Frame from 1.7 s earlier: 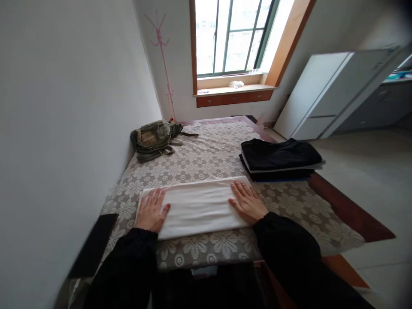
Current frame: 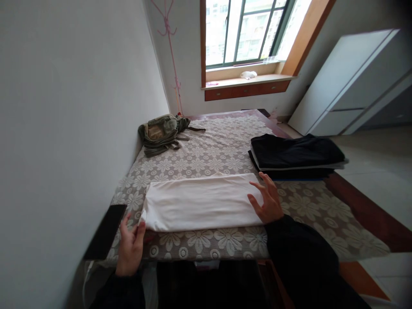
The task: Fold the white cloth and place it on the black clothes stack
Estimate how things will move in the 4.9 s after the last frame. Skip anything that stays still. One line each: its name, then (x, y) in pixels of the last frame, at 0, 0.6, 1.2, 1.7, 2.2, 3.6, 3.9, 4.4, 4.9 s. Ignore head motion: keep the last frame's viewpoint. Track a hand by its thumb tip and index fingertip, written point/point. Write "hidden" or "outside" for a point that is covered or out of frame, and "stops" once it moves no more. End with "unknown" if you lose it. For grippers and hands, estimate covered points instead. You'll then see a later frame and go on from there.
white cloth: (203, 203) (204, 202) (221, 198) (229, 197) (231, 198) stops
left hand: (144, 222)/(134, 215) (151, 216)/(136, 205) (213, 193)/(214, 174) (232, 231)/(244, 213) (209, 231)/(228, 218) (207, 233)/(228, 220) (210, 231)/(228, 220) (212, 228)/(225, 223) (219, 235)/(231, 221)
right hand: (250, 195)/(250, 182) (252, 194)/(250, 186) (233, 183)/(221, 185) (241, 197)/(237, 182) (252, 200)/(244, 173) (262, 203)/(255, 179) (264, 204)/(257, 179) (248, 202)/(238, 187) (238, 195)/(230, 182)

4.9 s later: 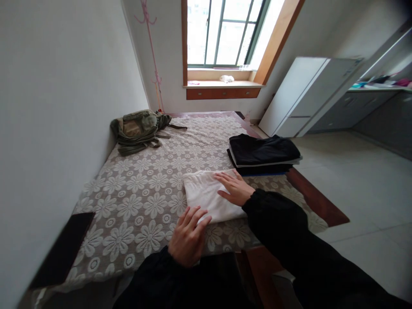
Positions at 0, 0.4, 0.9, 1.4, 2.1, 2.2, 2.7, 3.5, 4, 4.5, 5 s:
left hand: (200, 233)/(212, 218) (206, 235)/(207, 212) (210, 204)/(209, 189) (209, 192)/(203, 175) (207, 197)/(208, 180) (207, 198)/(208, 180) (205, 196)/(206, 180) (186, 186)/(198, 180) (183, 180)/(190, 174) (186, 182)/(191, 172) (184, 187)/(194, 172)
right hand: (218, 192)/(211, 179) (197, 185)/(194, 174) (207, 176)/(201, 164) (208, 174)/(203, 164) (200, 180)/(203, 168) (199, 181)/(202, 168) (218, 163)/(210, 161) (209, 178)/(204, 179) (209, 178)/(203, 178) (208, 178)/(203, 179) (206, 179)/(202, 179)

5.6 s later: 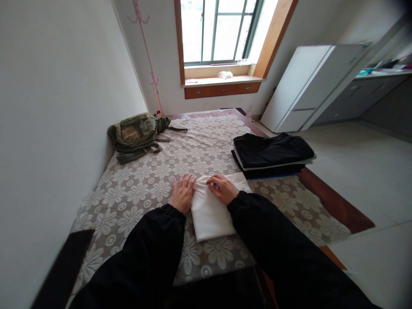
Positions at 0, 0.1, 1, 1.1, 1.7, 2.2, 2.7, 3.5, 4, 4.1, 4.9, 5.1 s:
left hand: (192, 191)/(197, 179) (192, 191)/(198, 179) (199, 196)/(190, 175) (199, 198)/(190, 176) (199, 200)/(193, 177) (198, 198)/(190, 177) (197, 193)/(190, 183) (194, 190)/(192, 181) (189, 186)/(193, 183) (188, 186)/(193, 182) (199, 201)/(197, 181) (199, 202)/(197, 181)

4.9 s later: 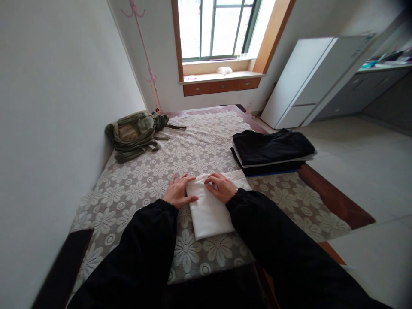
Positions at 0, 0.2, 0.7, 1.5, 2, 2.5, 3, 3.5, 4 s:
left hand: (198, 199)/(195, 179) (198, 201)/(196, 179) (198, 204)/(196, 179) (195, 192)/(195, 178) (208, 203)/(210, 181) (211, 210)/(210, 183) (212, 213)/(215, 188) (205, 209)/(218, 200) (201, 208)/(213, 201)
right hand: (208, 186)/(204, 186) (208, 187)/(205, 186) (208, 186)/(205, 186) (205, 186)/(204, 186) (207, 181)/(204, 176) (206, 181)/(204, 179) (207, 181)/(204, 182) (206, 184)/(204, 188) (206, 182)/(204, 187)

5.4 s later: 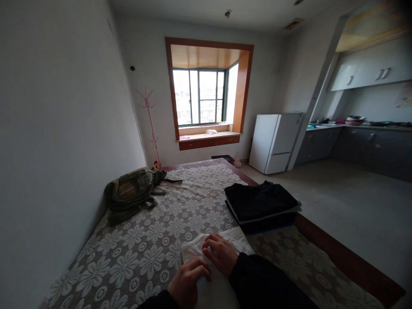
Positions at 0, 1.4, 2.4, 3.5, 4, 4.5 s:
left hand: (196, 286)/(208, 286) (195, 279)/(207, 285) (195, 284)/(210, 275) (195, 283)/(208, 280) stops

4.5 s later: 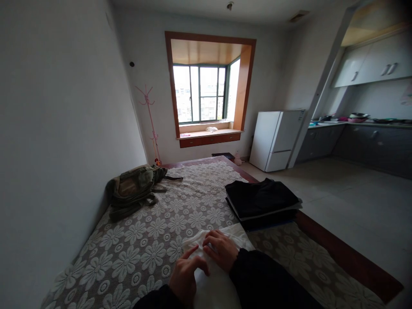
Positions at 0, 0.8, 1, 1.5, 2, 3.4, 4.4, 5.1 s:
left hand: (193, 276)/(208, 276) (194, 284)/(209, 274) (195, 278)/(208, 273) (210, 277)/(216, 255) (210, 277)/(211, 247) (192, 252)/(181, 233) (196, 258)/(183, 237) (195, 259)/(184, 238)

